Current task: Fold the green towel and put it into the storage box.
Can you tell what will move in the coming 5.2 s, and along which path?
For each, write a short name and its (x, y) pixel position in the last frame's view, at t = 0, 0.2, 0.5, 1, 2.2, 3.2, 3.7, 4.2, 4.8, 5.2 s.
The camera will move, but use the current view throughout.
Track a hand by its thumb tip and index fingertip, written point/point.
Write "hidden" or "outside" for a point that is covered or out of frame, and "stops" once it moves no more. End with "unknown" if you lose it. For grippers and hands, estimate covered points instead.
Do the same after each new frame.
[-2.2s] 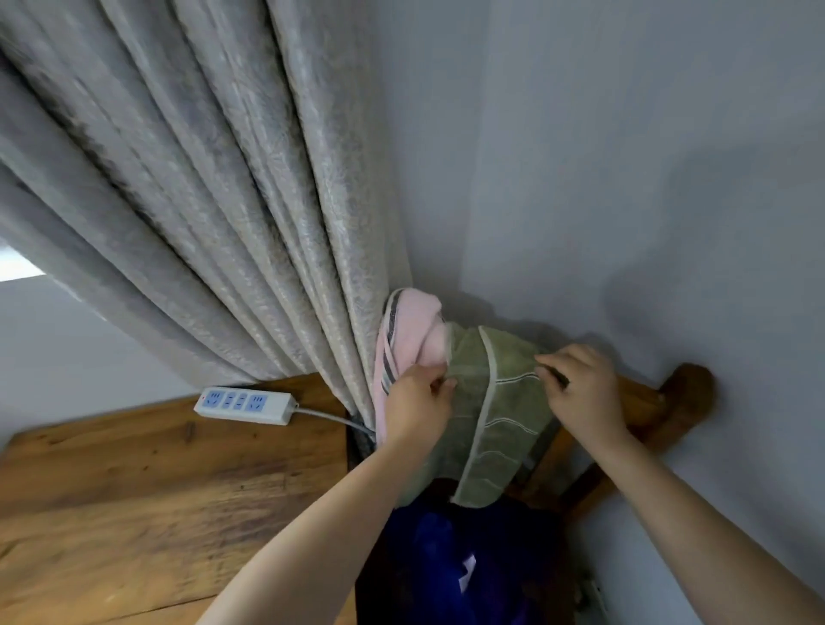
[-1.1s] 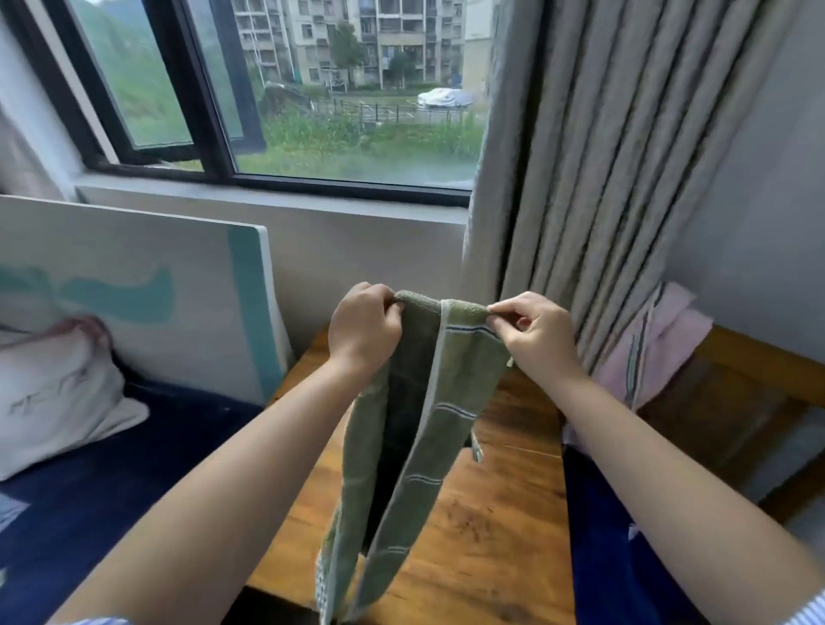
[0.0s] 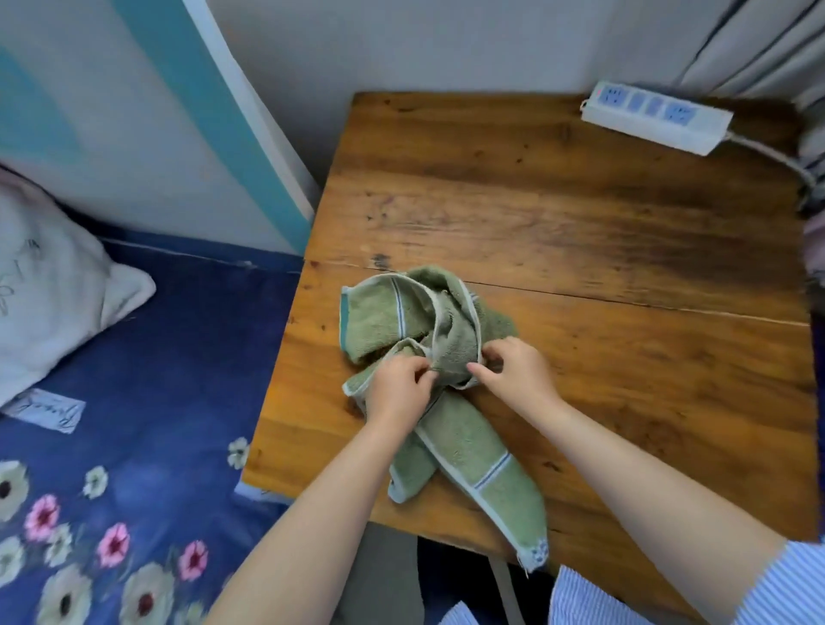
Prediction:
green towel: (441, 374) (438, 378) (443, 386) (453, 390) (465, 396) outside (467, 274) (458, 387) (464, 368) (443, 324)
left hand: (432, 363)/(425, 355) (429, 370)/(435, 370) (451, 374)/(449, 375) (353, 286)/(361, 301) (320, 338)/(334, 340) outside (337, 335)/(344, 339) (341, 431)/(339, 429) (377, 290)/(383, 289) (356, 252)/(351, 249)
right hand: (467, 358)/(482, 360) (480, 365)/(480, 362) (497, 380)/(495, 372) (613, 356)/(601, 342) (583, 372)/(577, 372) outside (594, 361)/(580, 333) (576, 444)/(589, 445) (562, 279)/(549, 276) (524, 222)/(523, 221)

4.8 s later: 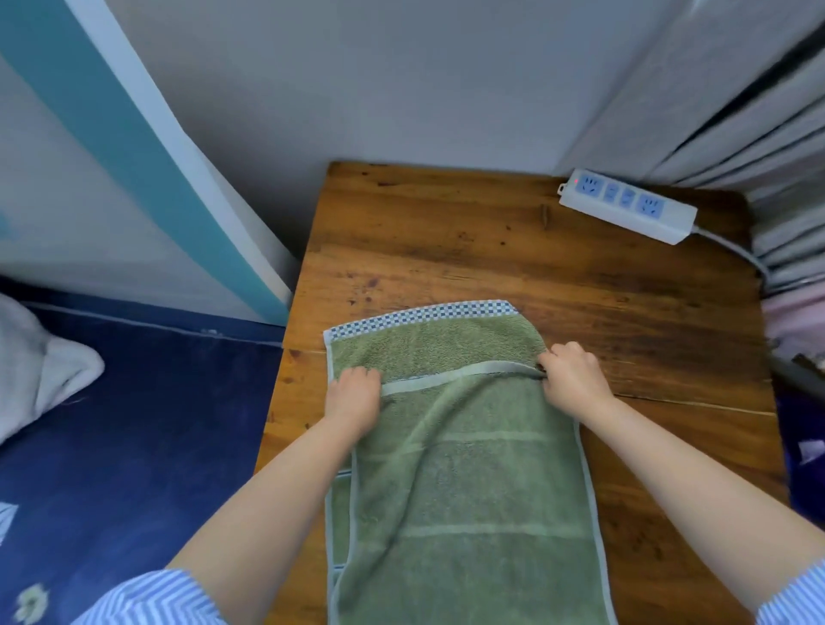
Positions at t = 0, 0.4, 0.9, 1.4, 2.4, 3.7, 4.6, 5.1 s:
green towel: (462, 470) (449, 453) (444, 428) (446, 434) (448, 442) (460, 144) (451, 395) (448, 401)
left hand: (365, 385)/(370, 379) (346, 361)/(343, 365) (344, 331)/(341, 336) (340, 328)/(320, 340) (268, 334)/(282, 322) outside/(186, 3) (328, 509)/(340, 496) (393, 419)/(383, 415)
right hand: (554, 373)/(540, 364) (521, 329)/(523, 335) (506, 322)/(511, 324) (537, 319)/(541, 322) (592, 323)/(585, 317) outside (600, 575)/(581, 552) (507, 463)/(510, 449)

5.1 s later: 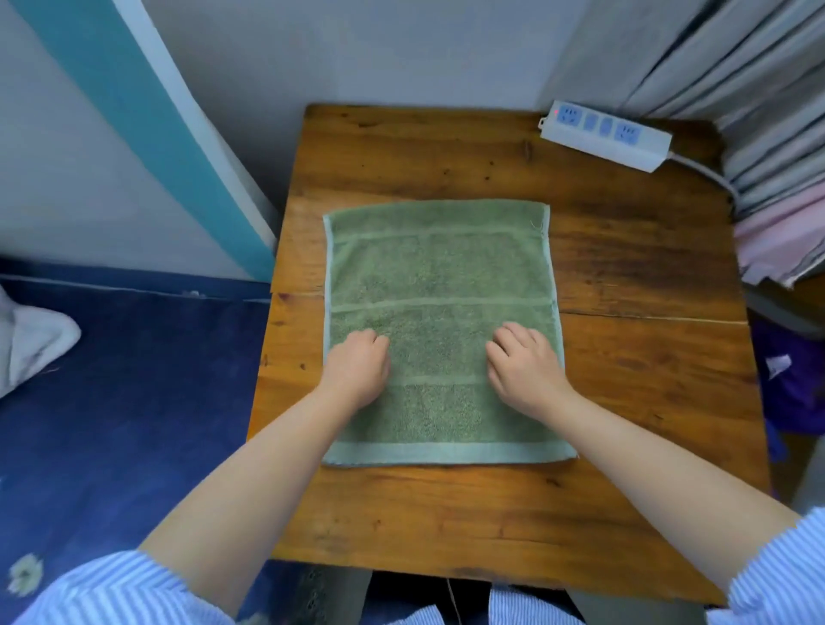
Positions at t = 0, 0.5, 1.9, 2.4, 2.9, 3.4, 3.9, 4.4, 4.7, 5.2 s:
green towel: (441, 332) (441, 332) (450, 345) (442, 388) (440, 389) (443, 388) (443, 388) (443, 388) (443, 388) (456, 392)
left hand: (389, 344)/(379, 345) (390, 307)/(373, 278) (364, 278)/(352, 269) (311, 426)/(330, 414) (314, 485)/(331, 465) (395, 360)/(391, 324) (395, 365)/(378, 329) (382, 423)/(359, 387) (379, 416)/(360, 380) (524, 350)/(542, 312)
right hand: (502, 379)/(504, 366) (506, 304)/(520, 272) (567, 271)/(554, 265) (584, 425)/(568, 418) (585, 470)/(566, 455) (437, 375)/(435, 333) (537, 337)/(552, 306) (485, 422)/(497, 387) (511, 422)/(526, 392) (534, 431)/(568, 418)

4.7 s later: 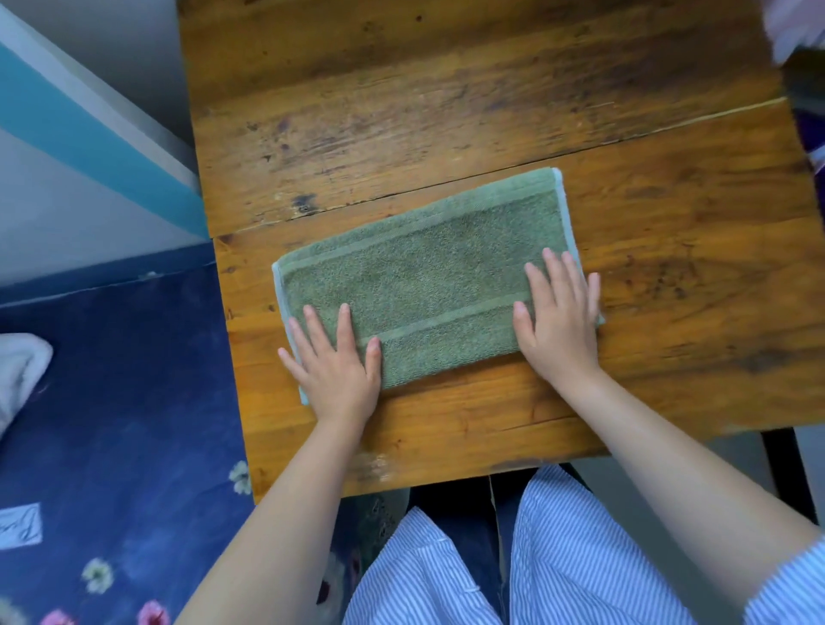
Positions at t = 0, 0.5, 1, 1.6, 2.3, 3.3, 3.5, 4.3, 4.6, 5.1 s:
green towel: (432, 281) (447, 289) (532, 246) (587, 202) (555, 236) (562, 242) (562, 242) (521, 276) (356, 477) hidden
left hand: (370, 338)/(339, 307) (514, 216)/(525, 166) (564, 101)/(569, 99) (512, 126)/(524, 104) (450, 298)/(472, 282) (537, 194)/(527, 145) (496, 219)/(469, 180) (437, 303)/(421, 302) (297, 527)/(275, 540) unknown
right hand: (516, 301)/(526, 265) (546, 306)/(582, 281) (649, 168)/(673, 164) (707, 163)/(706, 138) (623, 342)/(608, 314) (620, 194)/(641, 155) (608, 163)/(622, 124) (512, 216)/(503, 174) (420, 400)/(362, 415) unknown

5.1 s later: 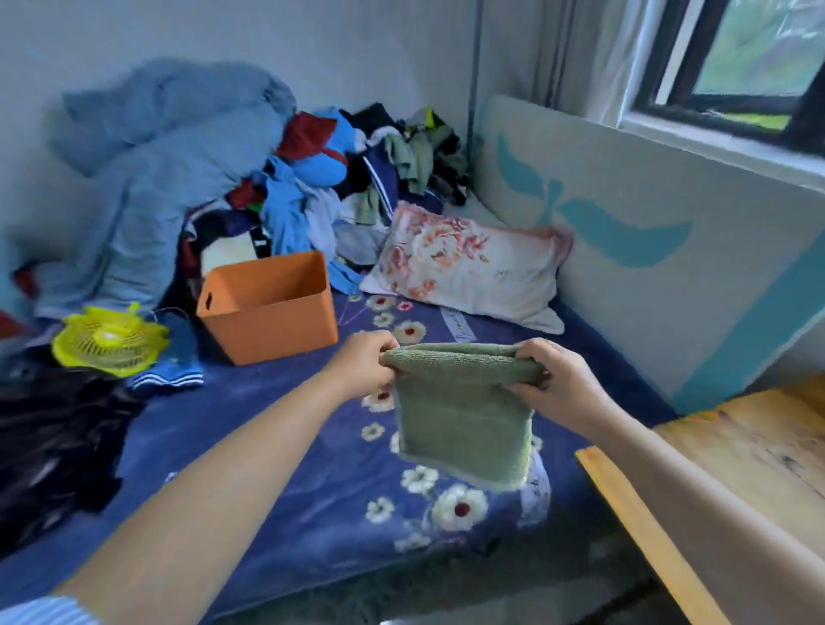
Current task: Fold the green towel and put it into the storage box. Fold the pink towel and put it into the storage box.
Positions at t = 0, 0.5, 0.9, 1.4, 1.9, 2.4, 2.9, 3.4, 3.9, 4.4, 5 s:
green towel: (462, 410) (269, 312) (238, 232) (233, 220) (275, 286) (295, 302) (298, 301) (298, 301) (298, 301) (298, 301) hidden
left hand: (392, 378)/(393, 368) (219, 303)/(206, 292) (204, 237)/(199, 229) (211, 233)/(204, 228) (256, 285)/(256, 294) (283, 305)/(279, 309) (293, 316)/(280, 307) (277, 287)/(278, 282) (236, 214)/(238, 211) (235, 187)/(236, 179) (640, 270)/(645, 270)
right hand: (509, 393)/(509, 366) (303, 282)/(308, 261) (270, 223)/(267, 206) (259, 219)/(254, 206) (296, 276)/(305, 272) (316, 294)/(323, 289) (310, 315)/(313, 306) (303, 278)/(304, 273) (291, 202)/(295, 204) (302, 164)/(306, 166) (772, 276)/(780, 229)

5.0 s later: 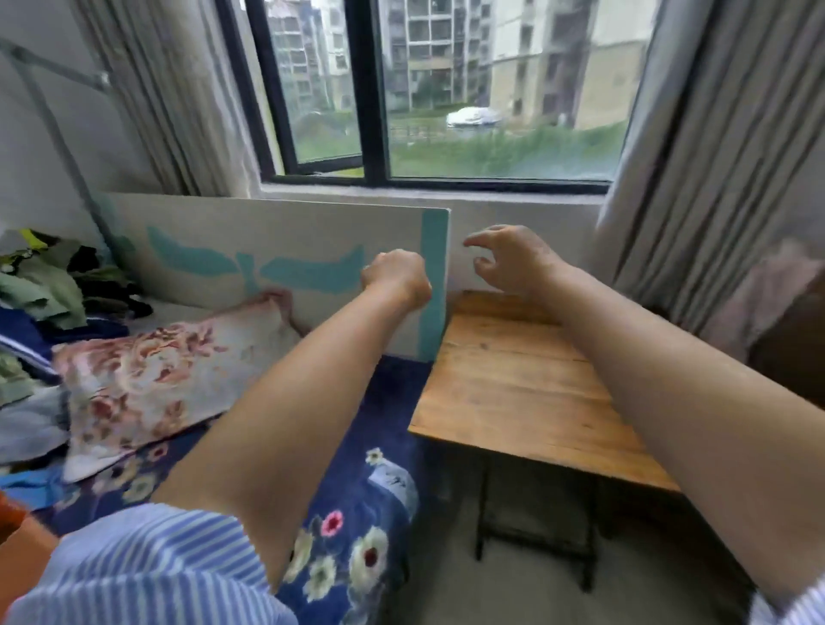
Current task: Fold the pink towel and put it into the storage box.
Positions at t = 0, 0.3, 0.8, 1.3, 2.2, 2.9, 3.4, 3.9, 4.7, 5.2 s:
pink towel with striped edges: (763, 299) (763, 299) (763, 299) (763, 299) (786, 290) (807, 282) (768, 309) (629, 351) (547, 406) (544, 404)
left hand: (414, 279)/(411, 279) (658, 253)/(652, 262) (786, 230)/(779, 242) (789, 209)/(787, 221) (785, 259)/(769, 268) (777, 254)/(772, 263) (698, 257)/(693, 270) (566, 287)/(570, 298) (493, 370)/(486, 380) (476, 386)/(480, 382)
right hand: (471, 255)/(457, 234) (806, 224)/(776, 210) outside outside (820, 275)/(815, 265) outside (821, 254)/(804, 252) (677, 291)/(667, 291) (578, 366)/(579, 366) (582, 369)/(580, 374)

